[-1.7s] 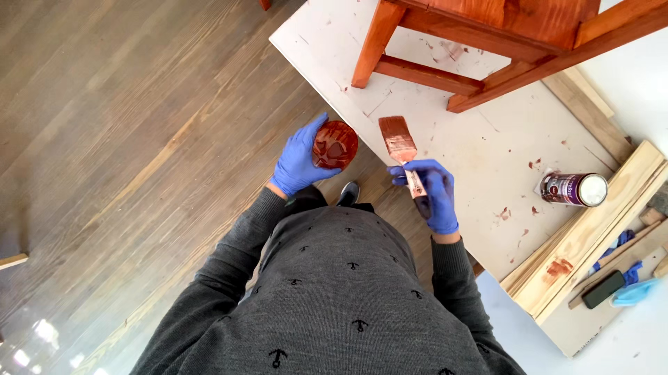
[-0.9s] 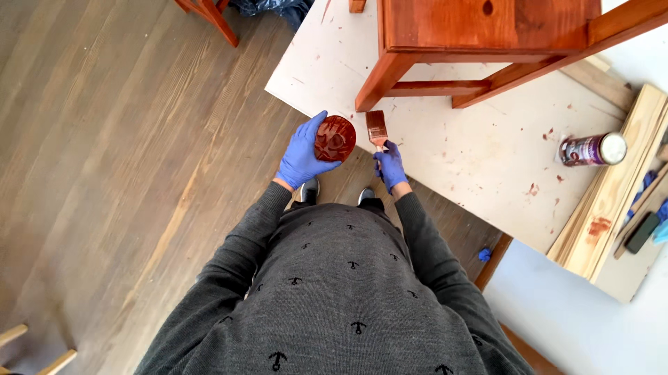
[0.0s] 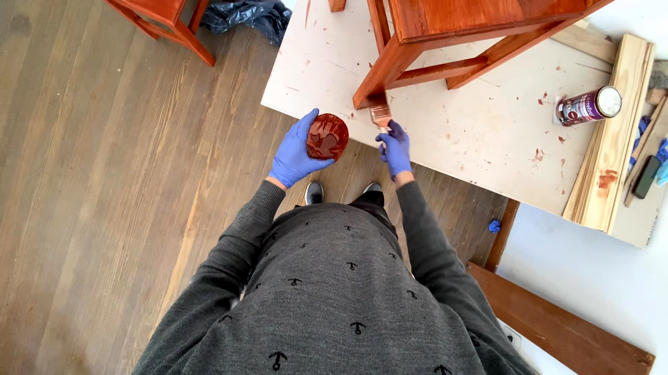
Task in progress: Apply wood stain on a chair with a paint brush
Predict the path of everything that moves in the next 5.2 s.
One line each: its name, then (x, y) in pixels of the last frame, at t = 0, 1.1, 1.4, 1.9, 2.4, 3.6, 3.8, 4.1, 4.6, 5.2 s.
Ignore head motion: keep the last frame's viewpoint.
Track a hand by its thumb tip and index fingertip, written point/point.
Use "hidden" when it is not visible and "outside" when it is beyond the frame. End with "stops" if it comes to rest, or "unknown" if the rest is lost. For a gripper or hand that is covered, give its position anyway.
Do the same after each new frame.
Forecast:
small round container of wood stain: (328, 136) (322, 138) (321, 136) (322, 136) (333, 134) (304, 123) (292, 103) (282, 85) (292, 55) (294, 36)
paint brush: (383, 125) (370, 127) (383, 123) (375, 120) (424, 107) (386, 140) (352, 142) (353, 121) (330, 117) (302, 66)
left hand: (335, 164)/(318, 110) (328, 165)/(312, 112) (328, 162)/(312, 111) (329, 163)/(312, 110) (338, 161)/(326, 108) (312, 150)/(294, 98) (297, 131)/(287, 76) (279, 113)/(284, 57) (284, 84)/(299, 28) (274, 57)/(311, 15)
right hand: (379, 137)/(385, 121) (365, 139)/(369, 128) (379, 135)/(384, 122) (369, 134)/(374, 121) (419, 121)/(428, 104) (380, 149)/(389, 140) (347, 146)/(351, 142) (348, 124)/(350, 123) (322, 122)/(350, 126) (306, 68)/(300, 72)

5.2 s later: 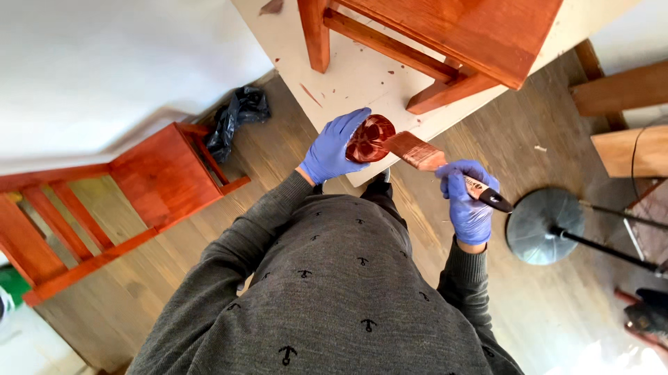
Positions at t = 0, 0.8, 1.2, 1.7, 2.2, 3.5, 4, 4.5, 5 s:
small round container of wood stain: (371, 139) (379, 159) (371, 169) (366, 135) (364, 139) (348, 145) (340, 143) (339, 142) (326, 142)
paint brush: (440, 167) (399, 169) (391, 169) (399, 177) (411, 150) (446, 142) (421, 128) (414, 142) (418, 127)
left hand: (370, 166)/(370, 112) (376, 178)/(393, 134) (372, 174)/(400, 145) (358, 154)/(370, 107) (357, 159)/(366, 111) (344, 167)/(349, 119) (339, 165)/(339, 117) (338, 165)/(338, 115) (328, 169)/(322, 115)
right hand: (449, 167)/(442, 171) (395, 165)/(392, 161) (389, 160)/(393, 166) (391, 190)/(400, 173) (403, 161)/(413, 153) (434, 156)/(445, 146) (413, 136)/(422, 131) (408, 150)/(416, 143) (411, 135)/(416, 130)

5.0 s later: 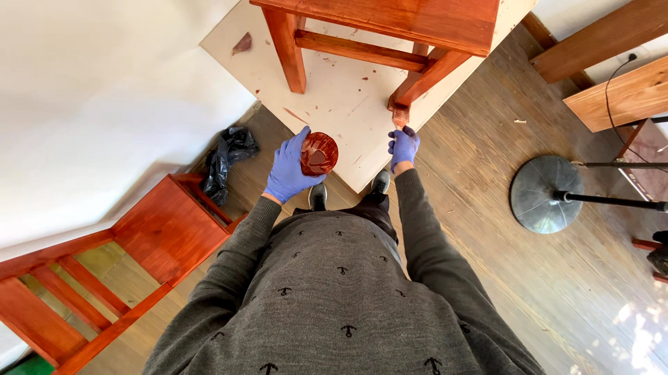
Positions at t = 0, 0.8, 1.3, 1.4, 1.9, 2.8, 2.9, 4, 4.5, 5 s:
small round container of wood stain: (318, 153) (331, 155) (341, 151) (340, 152) (334, 151) (333, 149) (337, 151) (398, 141) (407, 150) (409, 144)
paint brush: (401, 122) (422, 112) (426, 110) (412, 123) (438, 113) (413, 119) (419, 122) (424, 119) (472, 91) (479, 71)
left hand: (326, 178)/(309, 129) (334, 178)/(324, 130) (345, 174)/(335, 126) (344, 174)/(334, 125) (339, 175)/(327, 126) (339, 173)/(327, 124) (341, 173)/(330, 126) (411, 162)/(383, 121) (425, 168)/(386, 134) (426, 162)/(389, 128)
right hand: (396, 131)/(400, 126) (414, 126)/(423, 116) (416, 126)/(428, 113) (405, 137)/(412, 125) (430, 127)/(441, 116) (407, 134)/(413, 125) (411, 136)/(420, 125) (430, 131)/(425, 121) (491, 101)/(473, 87) (492, 85)/(476, 68)

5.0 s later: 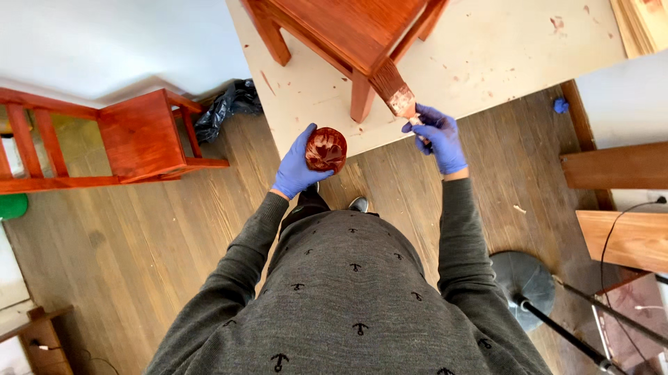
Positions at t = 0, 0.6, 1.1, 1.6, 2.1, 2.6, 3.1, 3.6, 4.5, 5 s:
small round container of wood stain: (326, 150) (272, 130) (233, 128) (219, 131) (209, 135) (227, 151) (225, 103) (234, 100) (218, 73) (204, 65)
paint brush: (408, 110) (356, 147) (308, 138) (213, 139) (215, 135) (215, 132) (247, 127) (297, 93) (306, 90) (307, 88)
left hand: (334, 175)/(313, 126) (284, 155)/(259, 105) (243, 157)/(219, 102) (234, 156)/(203, 107) (229, 155)/(192, 111) (240, 162)/(228, 117) (235, 131)/(215, 77) (244, 125)/(221, 76) (219, 99)/(220, 49) (201, 91)/(206, 41)
right hand: (412, 129)/(409, 108) (356, 168)/(362, 145) (305, 173)/(319, 137) (216, 142)/(208, 133) (214, 135)/(210, 128) (216, 129)/(217, 131) (260, 125)/(253, 127) (298, 110)/(306, 95) (306, 99)/(312, 92) (306, 102)/(314, 91)

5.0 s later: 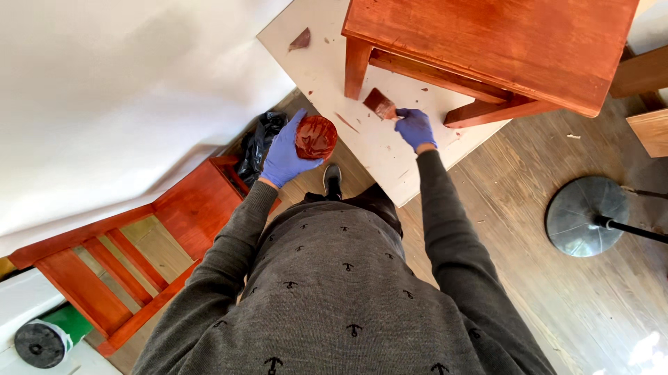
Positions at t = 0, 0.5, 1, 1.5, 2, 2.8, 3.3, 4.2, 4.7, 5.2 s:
small round container of wood stain: (315, 138) (317, 141) (320, 137) (319, 141) (320, 143) (307, 142) (289, 146) (285, 145) (293, 141) (300, 139)
paint brush: (389, 110) (392, 108) (393, 107) (377, 100) (374, 107) (353, 118) (352, 135) (352, 126) (358, 116) (362, 109)
left hand: (325, 166)/(305, 111) (326, 169)/(306, 113) (332, 167)/(309, 112) (328, 173)/(305, 115) (331, 173)/(305, 117) (321, 171)/(289, 119) (305, 172)/(269, 124) (303, 170)/(265, 124) (309, 166)/(274, 118) (316, 167)/(283, 115)
right hand: (396, 126)/(395, 111) (400, 121)/(399, 110) (399, 119)/(400, 110) (385, 116)/(385, 101) (380, 120)/(379, 109) (349, 118)/(348, 117) (347, 136)/(352, 135) (347, 127)/(347, 128) (354, 124)/(362, 117) (358, 124)/(367, 111)

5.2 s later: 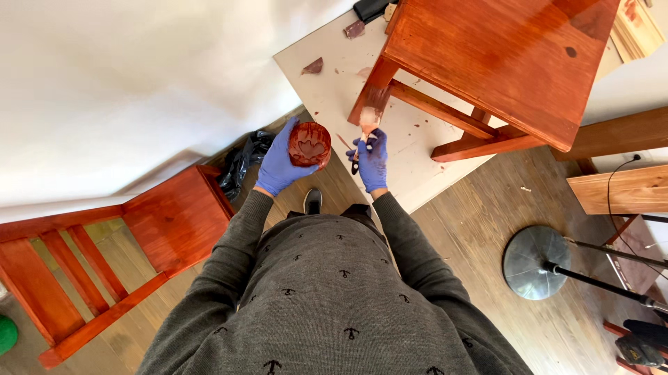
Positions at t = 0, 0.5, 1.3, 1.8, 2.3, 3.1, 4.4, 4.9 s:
small round container of wood stain: (309, 145) (303, 146) (310, 146) (321, 146) (330, 148) (339, 150) (350, 150) (354, 150)
paint brush: (366, 127) (361, 129) (399, 143) (414, 141) (402, 112) (423, 125) (445, 149) (479, 163)
left hand: (320, 173)/(296, 120) (315, 175)/(287, 121) (319, 174)/(298, 121) (327, 176)/(307, 121) (336, 177)/(318, 121) (343, 179)/(331, 124) (349, 177)/(345, 123) (354, 177)/(350, 123)
right hand: (361, 140)/(370, 130) (359, 138)/(366, 130) (407, 155)/(398, 150) (417, 142)/(413, 144) (404, 116)/(405, 109) (425, 129)/(425, 122) (438, 156)/(441, 147) (476, 169)/(480, 163)

